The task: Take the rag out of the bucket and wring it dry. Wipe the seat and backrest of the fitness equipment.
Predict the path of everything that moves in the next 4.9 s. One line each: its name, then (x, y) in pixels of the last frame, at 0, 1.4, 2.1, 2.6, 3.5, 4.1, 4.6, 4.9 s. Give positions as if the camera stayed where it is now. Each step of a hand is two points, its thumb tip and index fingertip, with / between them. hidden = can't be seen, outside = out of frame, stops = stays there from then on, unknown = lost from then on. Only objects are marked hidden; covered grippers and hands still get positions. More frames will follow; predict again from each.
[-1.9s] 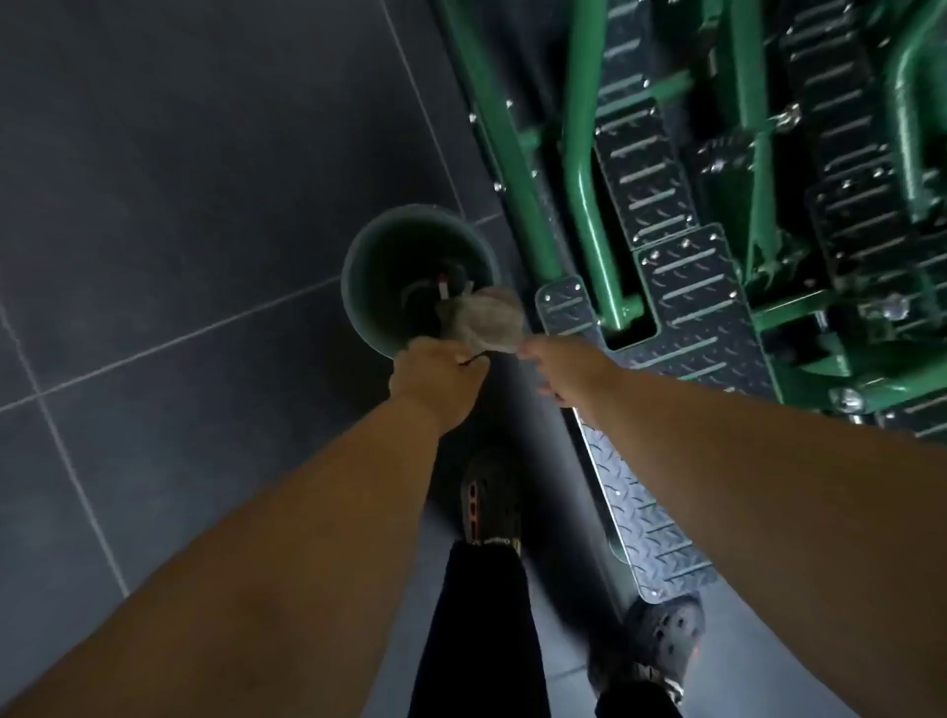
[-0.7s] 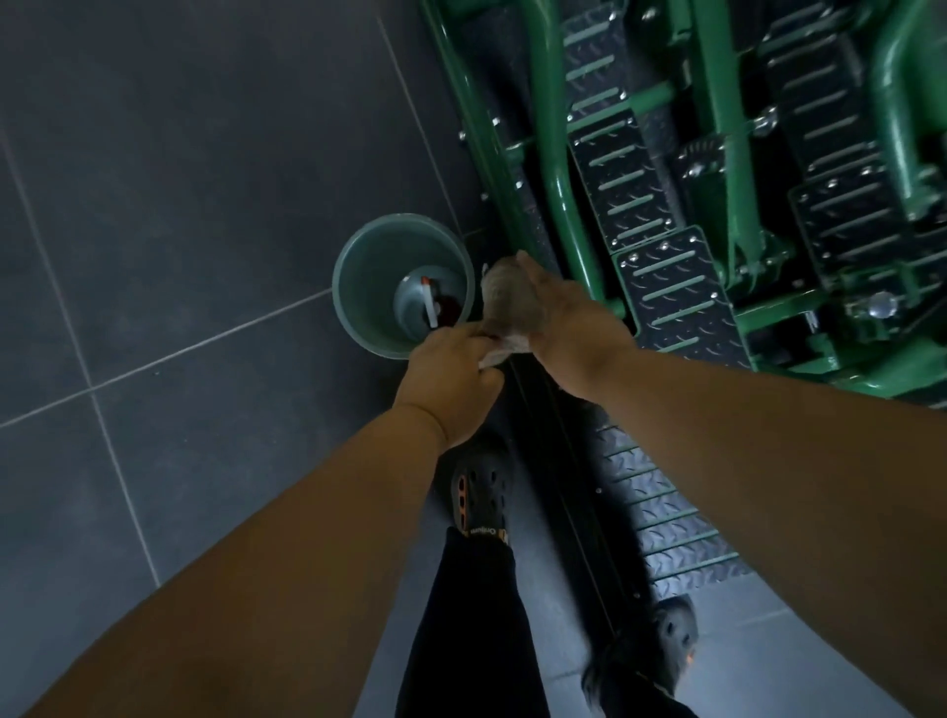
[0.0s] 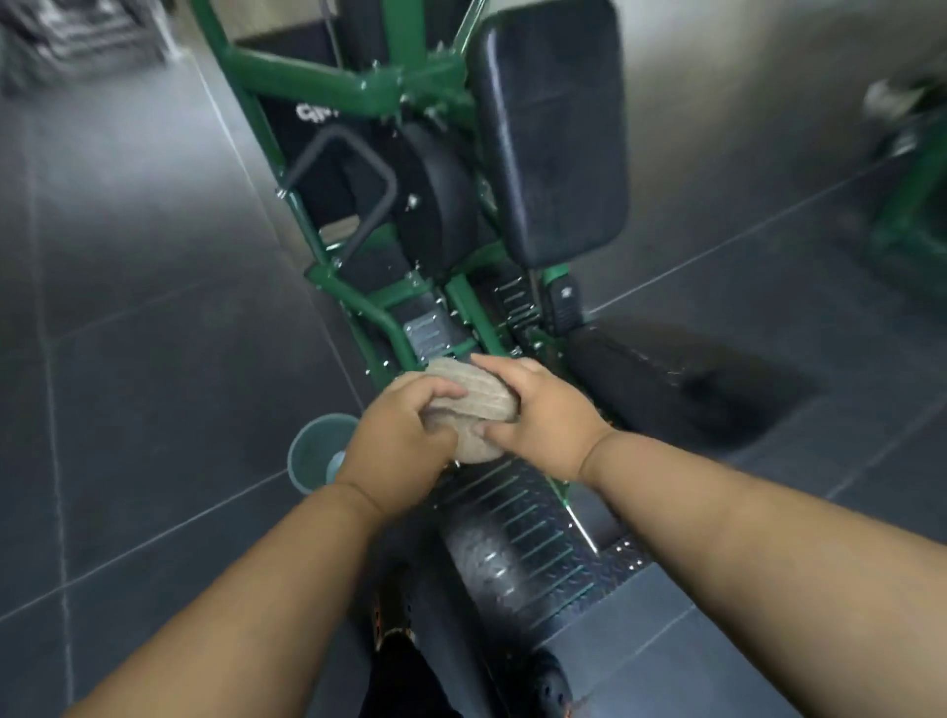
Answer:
beige cleaning rag: (472, 403) (642, 269) (739, 288) (650, 302) (574, 335) (592, 364) (596, 346) (593, 345)
left hand: (443, 435)/(469, 399) (619, 215)/(627, 227) (626, 384)/(610, 382) (647, 412)/(610, 396) (586, 407)/(571, 399) (586, 397)/(577, 394) (607, 405)/(591, 406) (609, 405)/(599, 403)
right hand: (479, 432)/(472, 362) (663, 240)/(641, 227) (746, 306)/(738, 301) (660, 315)/(651, 304) (599, 349)/(576, 346) (616, 372)/(599, 378) (623, 355)/(597, 359) (620, 350)/(589, 347)

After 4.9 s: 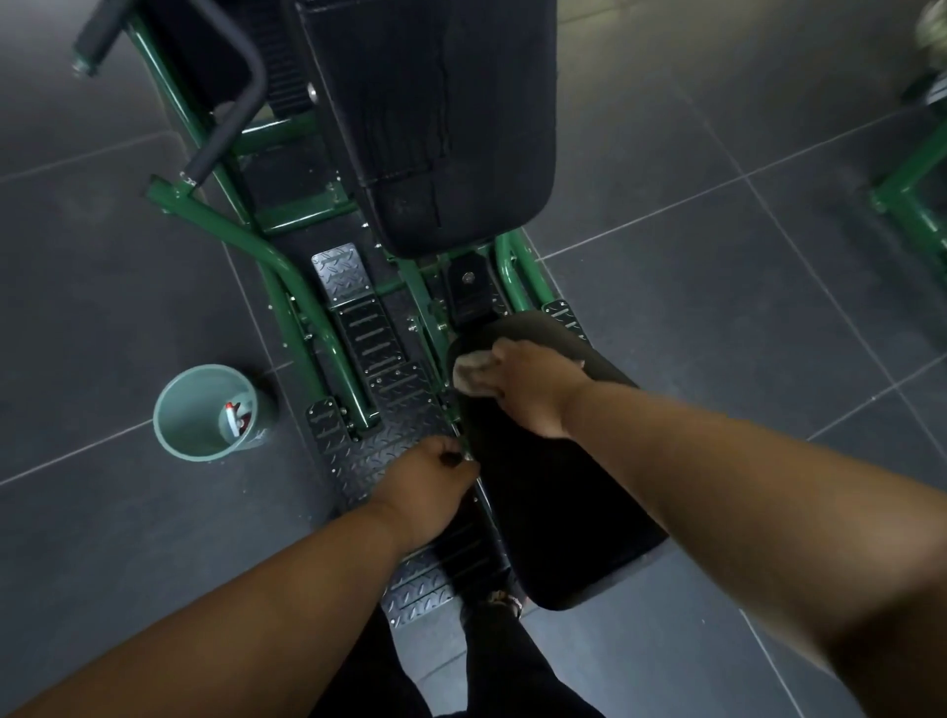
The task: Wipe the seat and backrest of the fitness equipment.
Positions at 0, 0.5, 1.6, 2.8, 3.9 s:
beige cleaning rag: (475, 373) (485, 353) (566, 335) (554, 403) (665, 428)
left hand: (476, 462)/(468, 451) (475, 459)/(478, 451) (491, 434)/(478, 413) (484, 460)/(480, 437) (496, 463)/(496, 447)
right hand: (506, 386)/(471, 372) (525, 372)/(495, 378) (585, 358)/(557, 339) (577, 433)/(543, 422) (697, 467)/(643, 444)

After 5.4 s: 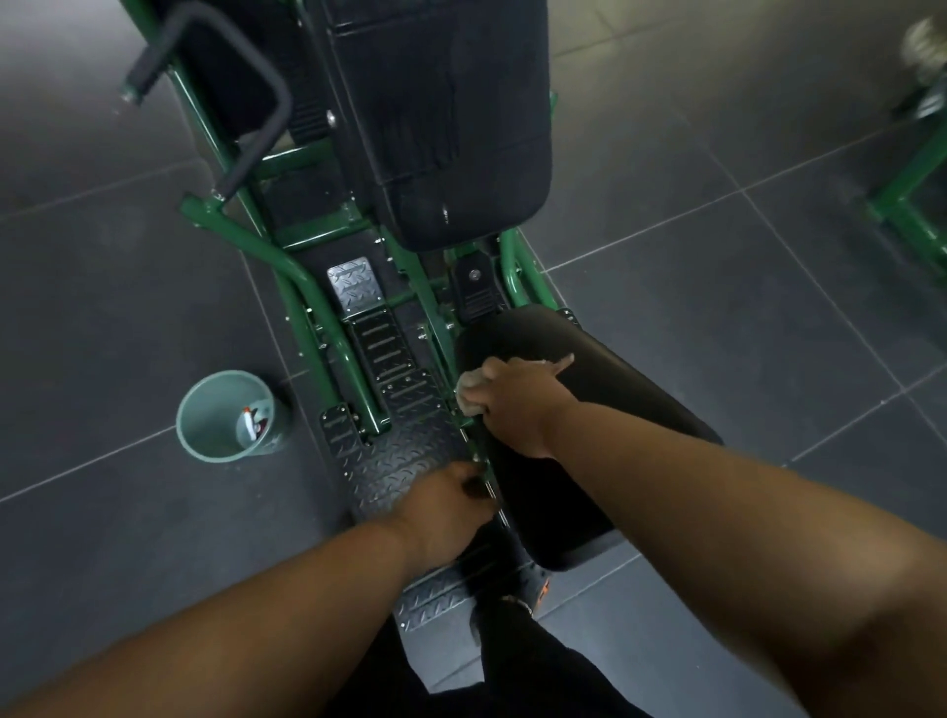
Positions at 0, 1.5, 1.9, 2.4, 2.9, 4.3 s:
beige cleaning rag: (472, 391) (612, 443) (602, 494) (669, 453) (556, 331) (666, 504)
left hand: (488, 507)/(491, 485) (534, 553)/(521, 552) (507, 492)/(507, 516) (538, 487)/(500, 486) (565, 488)/(503, 478) (590, 554)/(563, 533)
right hand: (498, 412)/(486, 418) (638, 467)/(607, 444) (641, 527)/(586, 506) (707, 474)/(651, 454) (570, 369)/(571, 340) (727, 542)/(654, 507)

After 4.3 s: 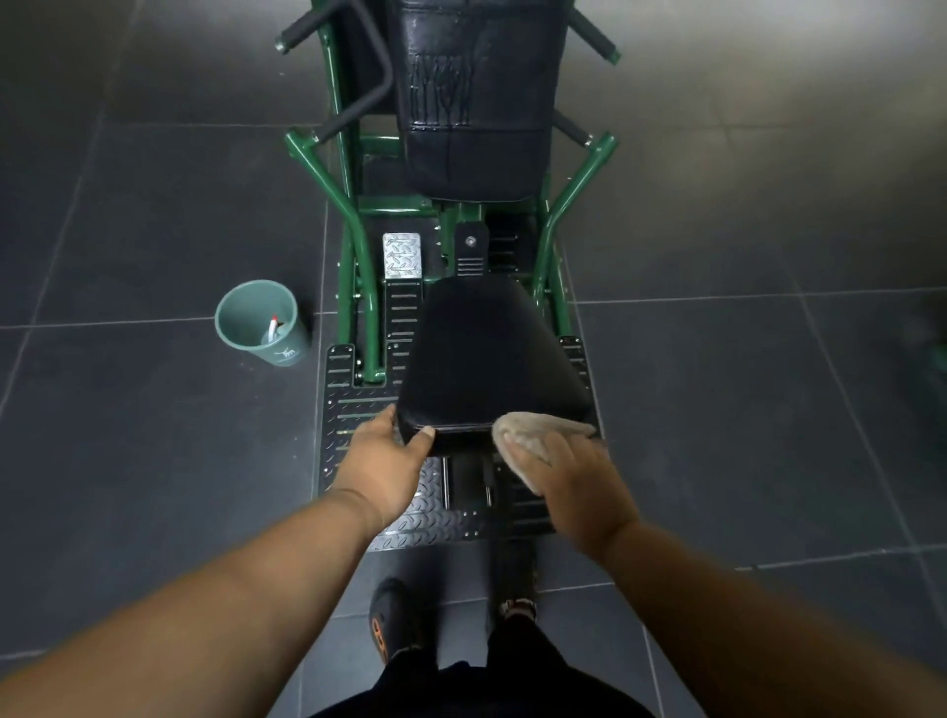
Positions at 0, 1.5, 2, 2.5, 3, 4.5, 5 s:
beige cleaning rag: (528, 441) (561, 343) (533, 298) (508, 276) (462, 271) (425, 367) (485, 416)
left hand: (434, 428)/(428, 417) (504, 418)/(447, 371) (507, 411)/(446, 368) (507, 408)/(447, 363) (452, 402)/(436, 376) (328, 436)/(352, 426) (382, 431)/(398, 430)
right hand: (566, 491)/(516, 440) (560, 337)/(547, 349) (541, 311)/(537, 314) (520, 289)/(511, 281) (475, 274)/(467, 282) (403, 444)/(396, 425) (500, 455)/(490, 460)

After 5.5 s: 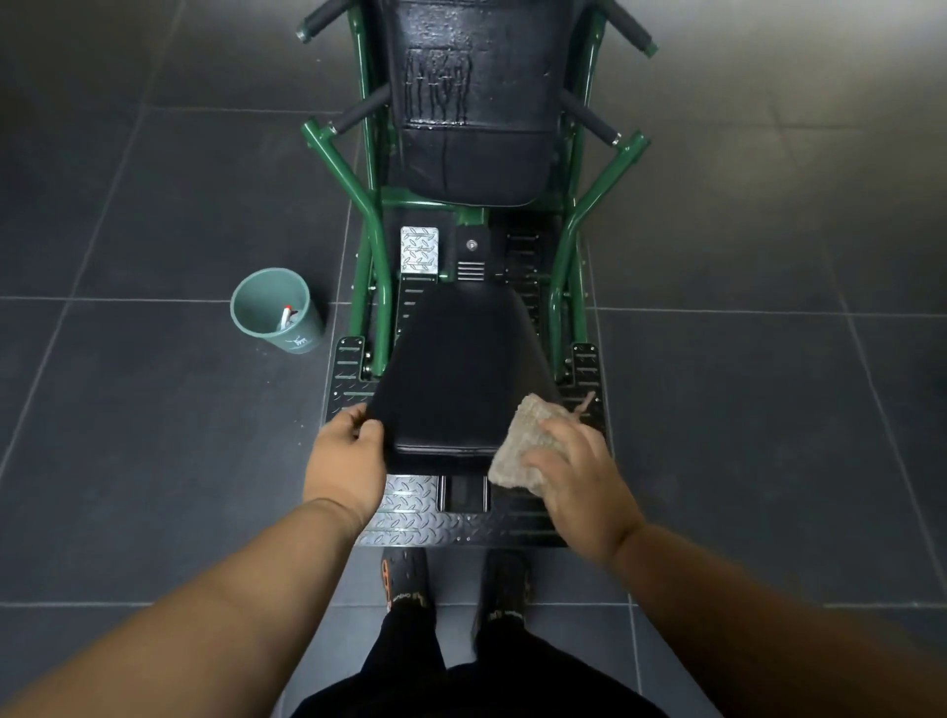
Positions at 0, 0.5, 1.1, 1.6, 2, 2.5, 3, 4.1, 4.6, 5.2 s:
beige cleaning rag: (525, 441) (542, 420) (540, 411) (532, 366) (546, 401) (523, 353) (471, 291) (443, 258) (443, 258) (475, 268)
left hand: (372, 423)/(388, 418) (394, 404)/(373, 401) (416, 420)/(377, 387) (415, 398)/(383, 389) (478, 386)/(412, 384) (501, 382)/(469, 385) (508, 386)/(475, 388) (507, 389)/(473, 388) (509, 373)/(477, 383) (503, 372)/(473, 382)
right hand: (549, 478)/(529, 450) (545, 427)/(545, 400) (536, 421)/(573, 385) (532, 372)/(540, 364) (552, 411)/(538, 383) (532, 348)/(509, 330) (490, 290)/(466, 277) (470, 249)/(438, 235) (474, 244)/(444, 239) (512, 258)/(477, 256)

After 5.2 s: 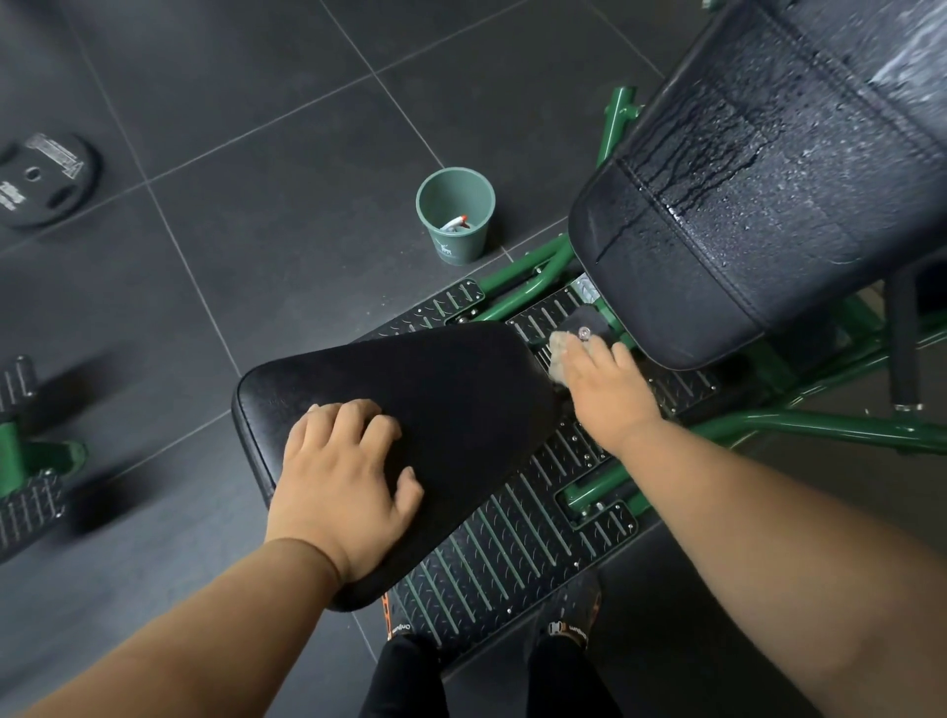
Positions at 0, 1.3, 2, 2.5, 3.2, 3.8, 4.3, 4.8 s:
beige cleaning rag: (561, 355) (574, 318) (613, 216) (577, 163) (618, 187) (681, 51) (731, 30) (773, 39)
left hand: (408, 474)/(385, 445) (414, 471)/(387, 444) (423, 446)/(390, 431) (423, 444)/(391, 430) (424, 448)/(391, 433) (422, 446)/(391, 428) (434, 424)/(399, 423) (568, 312)/(532, 300)
right hand: (600, 387)/(580, 348) (618, 374)/(593, 314) (655, 254)/(643, 218) (603, 198)/(589, 197) (645, 215)/(629, 193) (716, 68)/(702, 34) (754, 88)/(742, 68) (820, 114)/(801, 92)

